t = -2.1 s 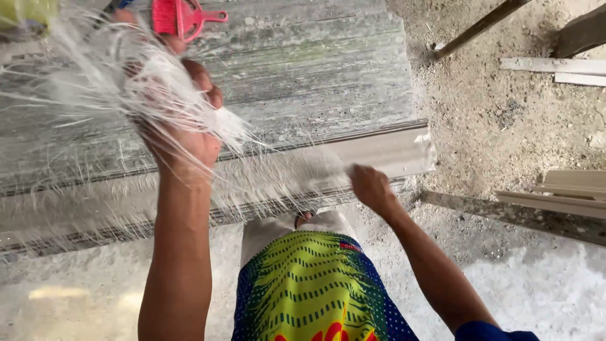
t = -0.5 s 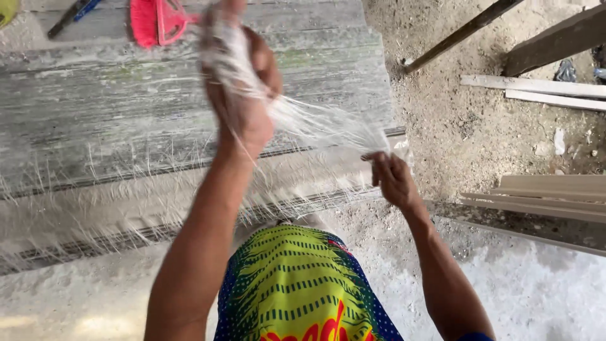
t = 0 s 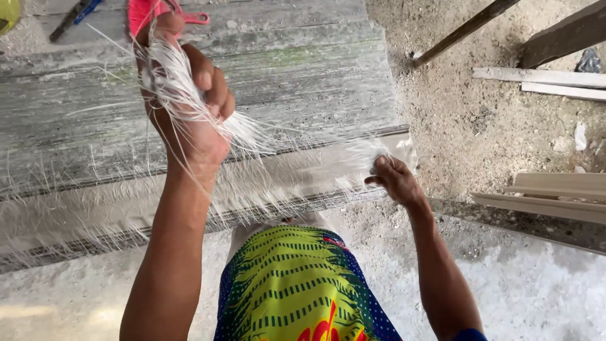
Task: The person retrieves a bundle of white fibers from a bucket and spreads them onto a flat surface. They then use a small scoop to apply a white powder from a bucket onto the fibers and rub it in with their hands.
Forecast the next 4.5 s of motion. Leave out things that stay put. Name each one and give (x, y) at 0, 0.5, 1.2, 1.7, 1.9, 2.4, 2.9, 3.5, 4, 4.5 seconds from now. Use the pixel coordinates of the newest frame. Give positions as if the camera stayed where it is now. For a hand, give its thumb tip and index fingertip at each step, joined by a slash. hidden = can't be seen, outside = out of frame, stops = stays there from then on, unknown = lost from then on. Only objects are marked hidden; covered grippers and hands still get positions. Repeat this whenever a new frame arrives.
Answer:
bundle of white fibers: (182, 87) (252, 96) (329, 63) (366, 97) (347, 67) (279, 88) (330, 87) (253, 167) (159, 242) outside
left hand: (179, 50)/(179, 25) (263, 65)/(270, 51) (334, 32)/(356, 16) (369, 87)/(370, 65) (352, 44)/(357, 28) (271, 55)/(274, 29) (329, 67)/(316, 35) (244, 140)/(239, 130) (151, 243)/(140, 222) outside
right hand: (378, 163)/(384, 180) (416, 145)/(427, 157) (405, 140)/(398, 149) (413, 132)/(402, 105) (388, 134)/(383, 147) (390, 143)/(402, 121) (380, 157)/(383, 166) (424, 136)/(439, 121) (183, 246)/(186, 230) outside

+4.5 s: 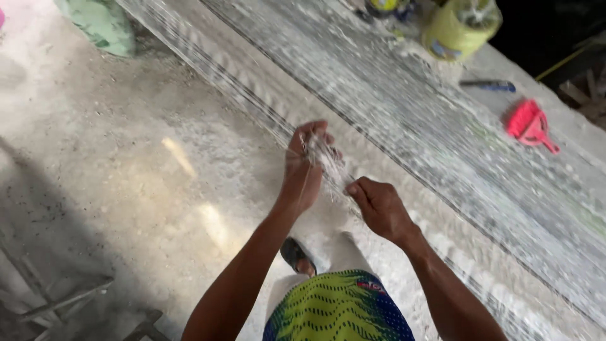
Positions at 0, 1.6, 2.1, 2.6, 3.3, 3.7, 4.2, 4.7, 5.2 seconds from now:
bundle of white fibers: (325, 158) outside outside hidden hidden hidden hidden hidden hidden
left hand: (321, 135)/(324, 123) outside outside outside outside (192, 16)/(200, 19) (241, 55)/(239, 57) (242, 58)/(240, 61) (232, 41)/(231, 42)
right hand: (350, 185)/(353, 199) outside outside outside/(208, 2) (260, 79)/(261, 75) (256, 73)/(257, 74) (248, 71)/(252, 64) (246, 70)/(249, 59) (245, 76)/(250, 61)

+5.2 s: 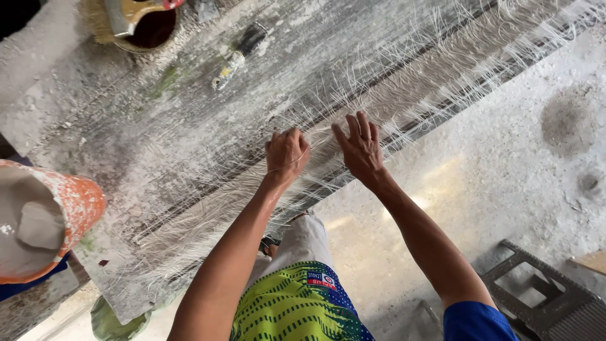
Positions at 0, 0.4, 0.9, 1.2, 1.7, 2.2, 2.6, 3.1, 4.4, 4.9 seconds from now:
small white plastic scoop: (40, 225) (40, 225) (40, 225) (40, 225) (40, 225) (40, 225) (40, 225) (40, 225) (29, 229) (18, 252)
left hand: (303, 141)/(300, 144) (276, 158)/(273, 158) (122, 293)/(122, 294) outside outside outside outside outside outside outside
right hand: (348, 137)/(334, 126) (340, 147)/(322, 132) (333, 161)/(322, 138) (293, 178)/(276, 162) (216, 244)/(200, 227) outside outside outside (31, 221)/(30, 212) (34, 242)/(14, 218)

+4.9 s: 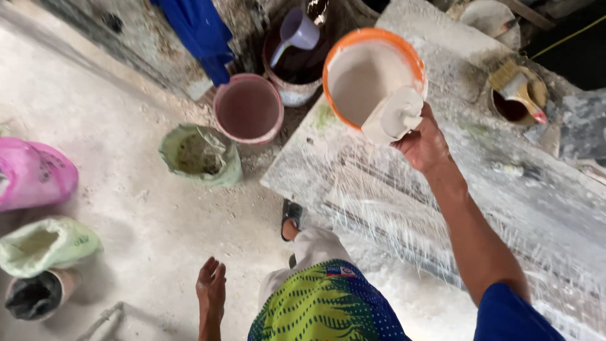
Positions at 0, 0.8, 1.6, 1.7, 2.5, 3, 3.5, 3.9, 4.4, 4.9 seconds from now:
small white plastic scoop: (393, 116) (361, 186) (512, 267) (536, 281) outside outside outside outside outside outside
left hand: (222, 266)/(213, 260) outside outside outside outside outside outside outside outside outside
right hand: (410, 125)/(407, 98) (367, 188)/(375, 170) (515, 270)/(525, 242) (537, 282)/(548, 255) outside outside outside outside outside outside

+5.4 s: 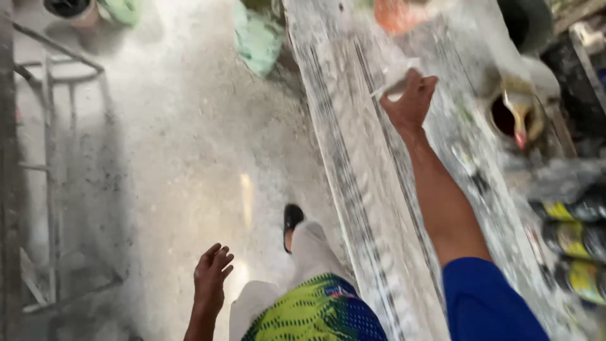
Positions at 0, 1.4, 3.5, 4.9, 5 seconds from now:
small white plastic scoop: (398, 82) (352, 22) hidden (477, 64) (477, 64)
left hand: (221, 248)/(220, 242) (216, 45)/(218, 56) outside/(285, 9) (287, 32)/(280, 42) (281, 38)/(274, 48)
right hand: (396, 86)/(414, 66) (337, 43)/(363, 23) unknown

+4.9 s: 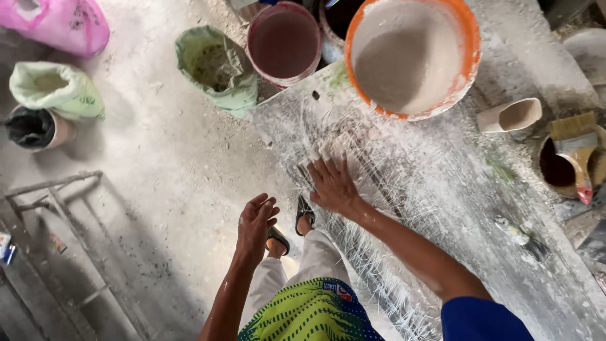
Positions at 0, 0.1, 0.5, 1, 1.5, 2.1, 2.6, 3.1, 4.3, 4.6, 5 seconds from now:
left hand: (271, 203)/(265, 196) (267, 212)/(262, 205) (259, 262)/(254, 252) outside/(304, 333) outside outside outside outside outside outside outside
right hand: (311, 193)/(311, 162) (313, 191)/(311, 162) (308, 186)/(306, 157) (358, 246)/(354, 220) outside/(423, 329) outside outside outside outside outside outside

